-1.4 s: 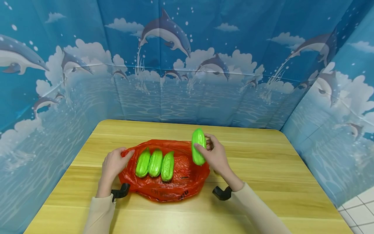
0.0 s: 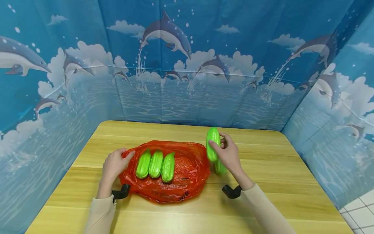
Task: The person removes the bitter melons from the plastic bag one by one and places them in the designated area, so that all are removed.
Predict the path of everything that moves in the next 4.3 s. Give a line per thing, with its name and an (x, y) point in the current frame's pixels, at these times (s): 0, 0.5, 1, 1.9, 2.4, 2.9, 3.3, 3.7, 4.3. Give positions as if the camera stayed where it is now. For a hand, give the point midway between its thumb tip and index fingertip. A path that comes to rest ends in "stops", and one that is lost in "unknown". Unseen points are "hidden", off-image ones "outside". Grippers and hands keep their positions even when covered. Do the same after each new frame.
green bitter melon: (213, 144) (219, 143) (223, 144) (228, 145) (230, 148) (231, 150) (231, 152) (232, 154) (232, 156)
right hand: (219, 137) (225, 136) (229, 136) (234, 138) (236, 140) (237, 143) (238, 145) (238, 147) (237, 149)

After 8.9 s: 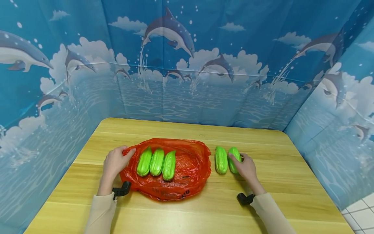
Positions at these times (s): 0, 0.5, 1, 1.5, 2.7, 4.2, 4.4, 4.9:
right hand: (241, 154) (244, 152) (245, 148) (241, 142) (212, 138) (184, 152) (181, 153) (177, 155)

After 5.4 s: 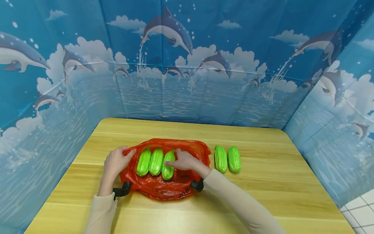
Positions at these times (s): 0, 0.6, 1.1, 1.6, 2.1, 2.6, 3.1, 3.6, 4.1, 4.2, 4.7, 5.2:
green bitter melon: (168, 166) (168, 165) (168, 165) (170, 164) (171, 162) (173, 158) (175, 157) (182, 152) (188, 148) (189, 147) (195, 145) (203, 141)
right hand: (176, 156) (175, 157) (176, 156) (176, 156) (177, 155) (179, 151) (181, 150) (187, 144) (194, 141) (195, 140) (200, 137) (209, 134)

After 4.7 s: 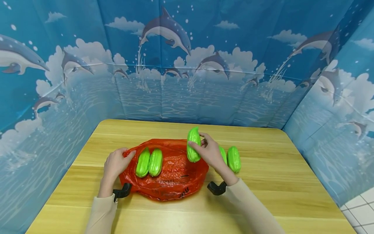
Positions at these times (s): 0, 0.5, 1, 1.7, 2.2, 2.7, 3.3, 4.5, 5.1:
green bitter melon: (194, 145) (202, 141) (215, 139) (232, 140) (241, 142) (244, 147) (246, 151) (245, 156) (245, 157)
right hand: (200, 137) (208, 134) (222, 132) (240, 134) (248, 138) (252, 141) (254, 146) (252, 152) (252, 152)

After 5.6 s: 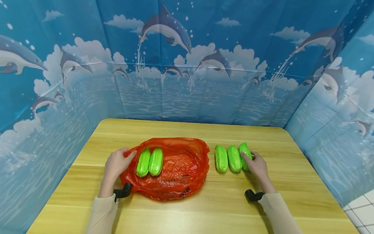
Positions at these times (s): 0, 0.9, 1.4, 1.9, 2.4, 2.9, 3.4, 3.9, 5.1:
right hand: (252, 152) (256, 151) (260, 148) (258, 142) (249, 134) (234, 129) (211, 133) (192, 137) (166, 148)

